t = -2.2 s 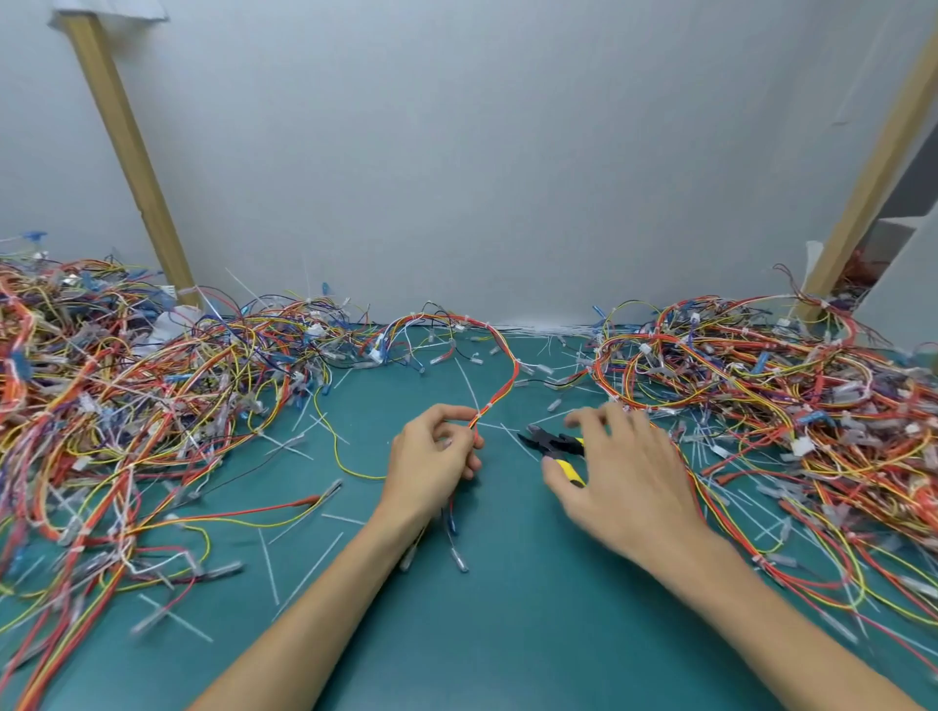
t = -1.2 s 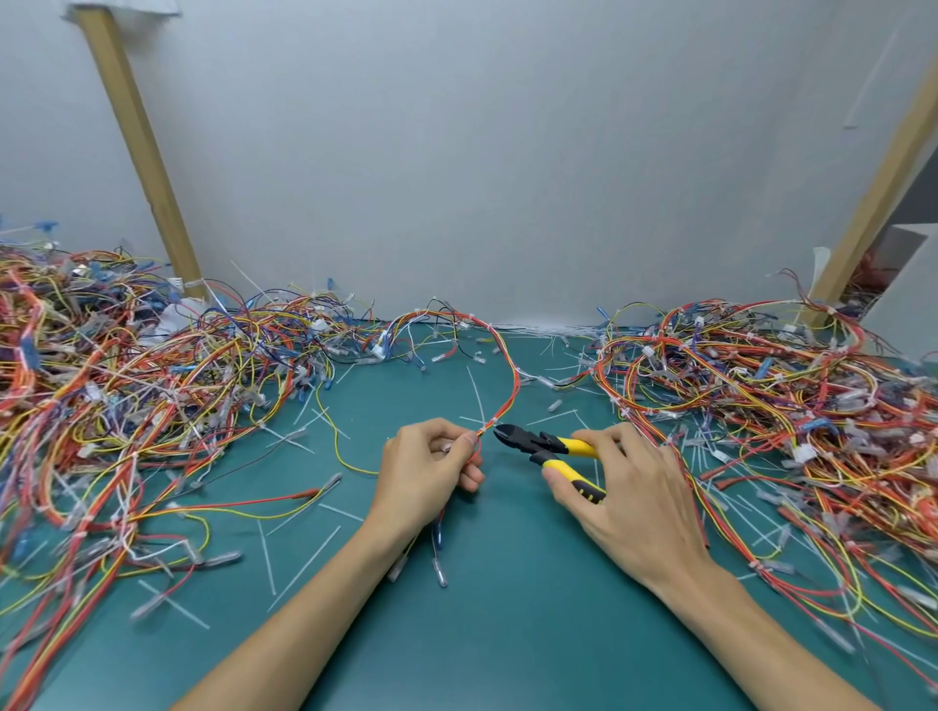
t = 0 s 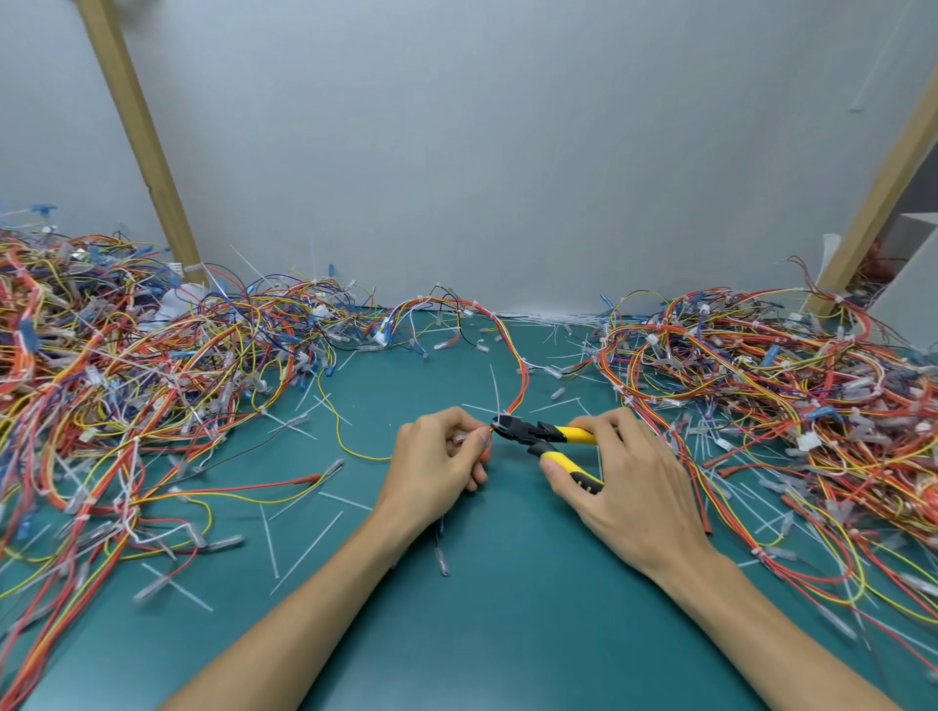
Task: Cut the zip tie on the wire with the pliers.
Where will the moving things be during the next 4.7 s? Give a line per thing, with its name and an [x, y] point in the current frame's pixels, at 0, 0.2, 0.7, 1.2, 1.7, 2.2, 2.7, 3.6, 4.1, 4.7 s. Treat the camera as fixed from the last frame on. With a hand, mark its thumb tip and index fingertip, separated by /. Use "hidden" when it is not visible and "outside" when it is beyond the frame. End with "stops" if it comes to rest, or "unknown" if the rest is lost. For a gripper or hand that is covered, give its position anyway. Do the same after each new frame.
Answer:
red and yellow zip-tied wire harness: [525, 381] [525, 381] [529, 396] [525, 385] [530, 396] stops
left hand: [481, 432]/[485, 450] [480, 432]/[485, 449] [479, 424]/[481, 447] [506, 418]/[504, 409] [487, 412]/[498, 420] [492, 420]/[502, 426] [498, 427]/[509, 432] stops
right hand: [548, 462]/[574, 436] [549, 462]/[573, 434] [554, 473]/[575, 467] [569, 435]/[575, 475] [547, 460]/[562, 462] [544, 465]/[557, 448] [549, 464]/[559, 456] [550, 464]/[576, 476] [550, 465]/[569, 468] [550, 465]/[575, 474]

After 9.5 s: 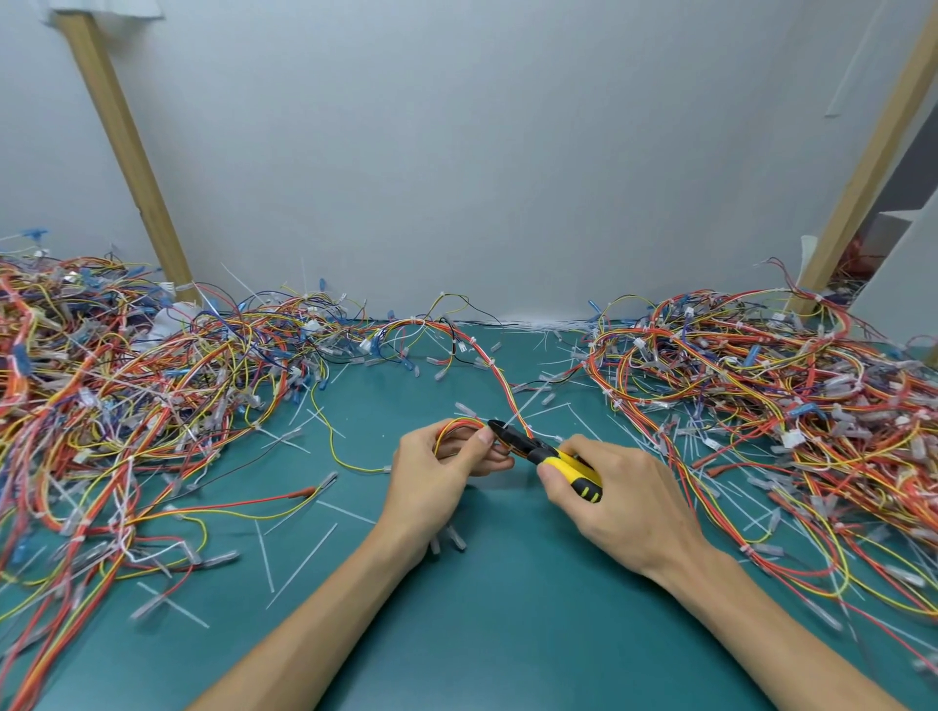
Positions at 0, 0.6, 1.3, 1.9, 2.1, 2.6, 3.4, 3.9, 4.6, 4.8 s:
yellow and black cutting pliers: [558, 465] [566, 465] [561, 463] [558, 464] [556, 464] [557, 463] [557, 463] [557, 463] [590, 432] [593, 435]
red and yellow zip-tied wire harness: [516, 409] [516, 411] [517, 409] [517, 409] [518, 410] [519, 408] [519, 408] [518, 409] [524, 410] [508, 386]
left hand: [487, 430]/[496, 444] [491, 434]/[499, 448] [495, 438]/[502, 444] [498, 440]/[501, 444] [495, 440]/[501, 444] [495, 439]/[503, 440] [496, 440]/[504, 443] [497, 440]/[502, 443] [482, 420]/[484, 426] [441, 398]/[443, 400]
right hand: [545, 470]/[570, 478] [554, 468]/[557, 465] [550, 465]/[565, 475] [548, 470]/[561, 473] [542, 471]/[564, 477] [541, 474]/[571, 480] [540, 472]/[578, 482] [542, 471]/[577, 483] [570, 441]/[589, 414] [577, 444]/[598, 412]

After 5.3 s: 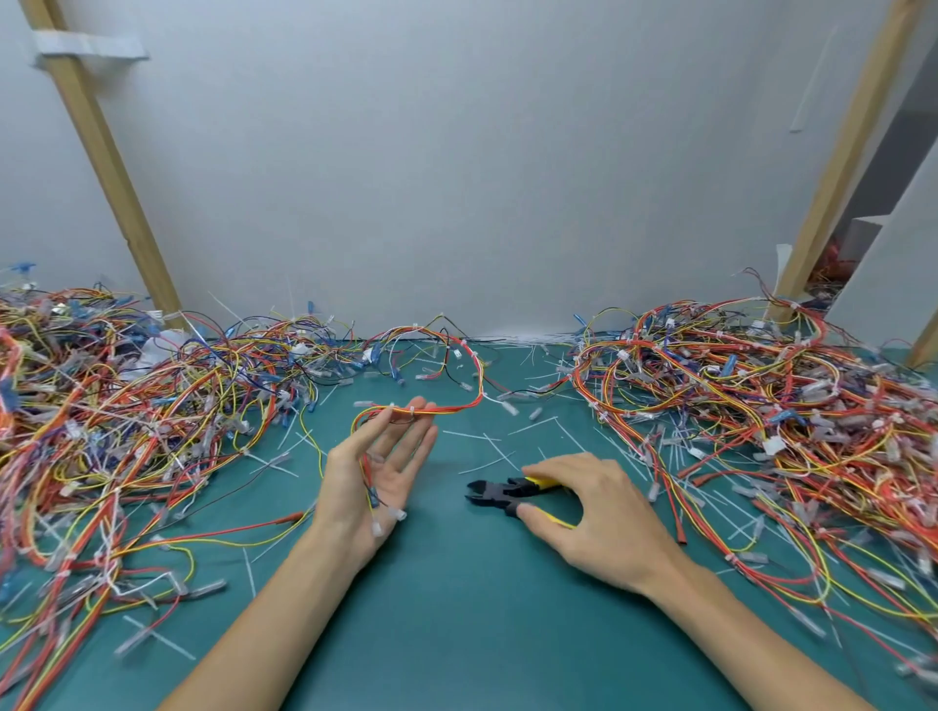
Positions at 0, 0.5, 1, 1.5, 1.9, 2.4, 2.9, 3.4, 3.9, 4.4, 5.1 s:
red and yellow zip-tied wire harness: [481, 393] [477, 462] [539, 502] [511, 478] [466, 422] [435, 369] [462, 389] [469, 387] [485, 385] [499, 382] [481, 454]
left hand: [399, 410]/[410, 413] [464, 457]/[453, 468] [391, 390]/[423, 413] [449, 361]/[447, 351] [427, 328]/[433, 271] [413, 261]/[414, 190] [427, 261]/[448, 222] [420, 249]/[437, 225] [420, 250]/[441, 233] [429, 265]/[433, 287] [446, 372]/[448, 379]
right hand: [519, 507]/[520, 476] [571, 458]/[560, 479] [560, 463]/[555, 484] [555, 480]/[553, 490] [552, 464]/[544, 465] [440, 284]/[444, 225] [445, 307]/[426, 310] [458, 300]/[424, 309] [476, 290]/[458, 302] [494, 288]/[483, 297] [498, 364]/[502, 354]

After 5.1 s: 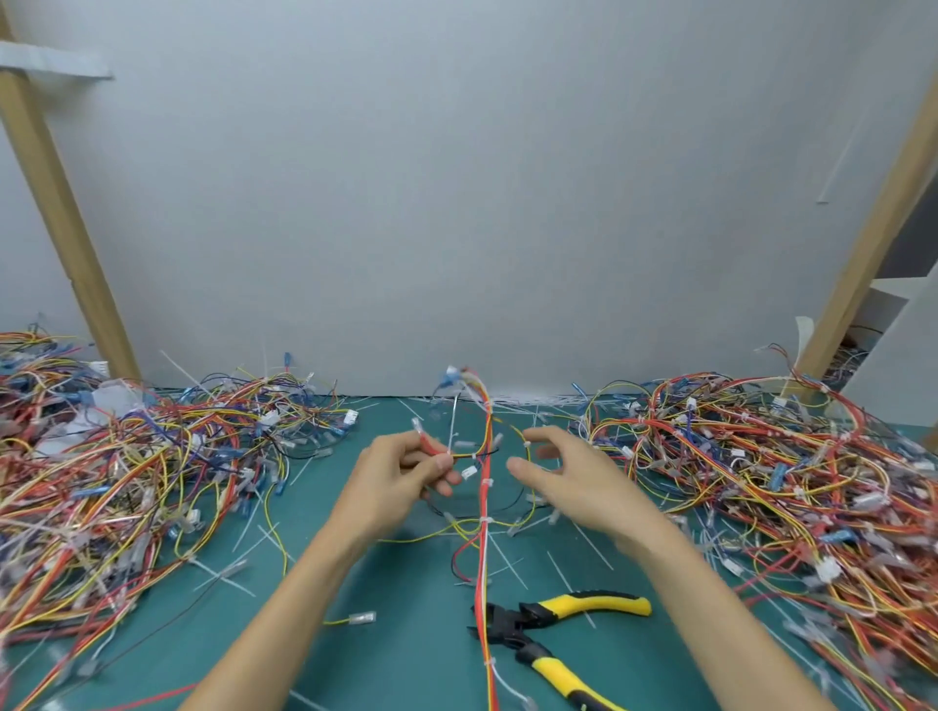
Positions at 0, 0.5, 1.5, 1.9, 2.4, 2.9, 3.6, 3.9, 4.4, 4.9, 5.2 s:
yellow and black cutting pliers: [545, 633] [545, 633] [497, 459] [508, 455] [498, 460] [522, 490] [528, 480] [520, 482] [526, 478] [520, 490] [517, 492]
red and yellow zip-tied wire harness: [484, 564] [476, 604] [488, 591] [487, 592] [482, 598] [472, 608] [473, 605] [472, 599] [473, 599] [475, 607] [473, 607]
left hand: [446, 459]/[448, 469] [420, 483]/[424, 491] [433, 486]/[432, 497] [447, 488]/[445, 498] [439, 493]/[447, 496] [416, 492]/[430, 490] stops
right hand: [508, 458]/[511, 439] outside/[561, 565] [463, 492]/[478, 492] [466, 492]/[481, 477] [478, 470]/[483, 481] [507, 520]/[510, 474] [516, 506]/[507, 463] [512, 506]/[502, 472] [521, 504]/[510, 472] [515, 514]/[505, 483] [512, 512]/[496, 473]

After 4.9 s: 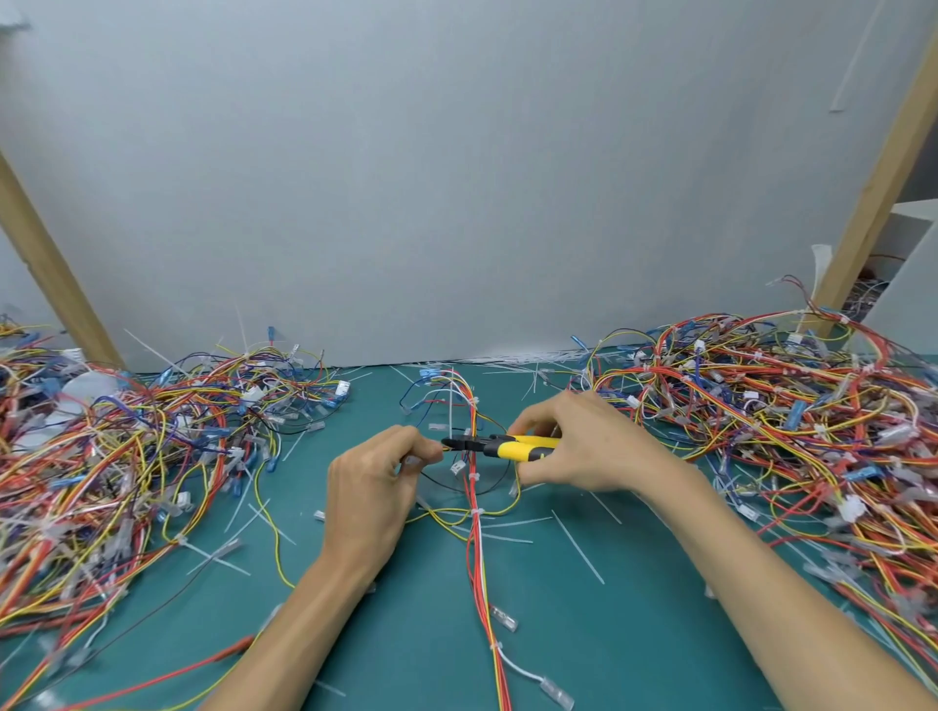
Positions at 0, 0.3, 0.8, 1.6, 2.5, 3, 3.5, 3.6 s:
yellow and black cutting pliers: [519, 447] [515, 450] [507, 457] [507, 463] [513, 466] [514, 467] [587, 426] [586, 442]
left hand: [411, 463]/[427, 460] [414, 462]/[427, 459] [436, 452]/[422, 456] [436, 453]/[421, 458] [435, 458]/[428, 462] [438, 458]/[425, 461] [412, 442]/[408, 411] [429, 435]/[428, 435]
right hand: [514, 473]/[503, 442] [512, 470]/[493, 432] [484, 465]/[532, 469] [501, 471]/[525, 483] [510, 476]/[526, 478] [511, 479]/[533, 486] [558, 448]/[576, 403] [562, 475]/[567, 419]

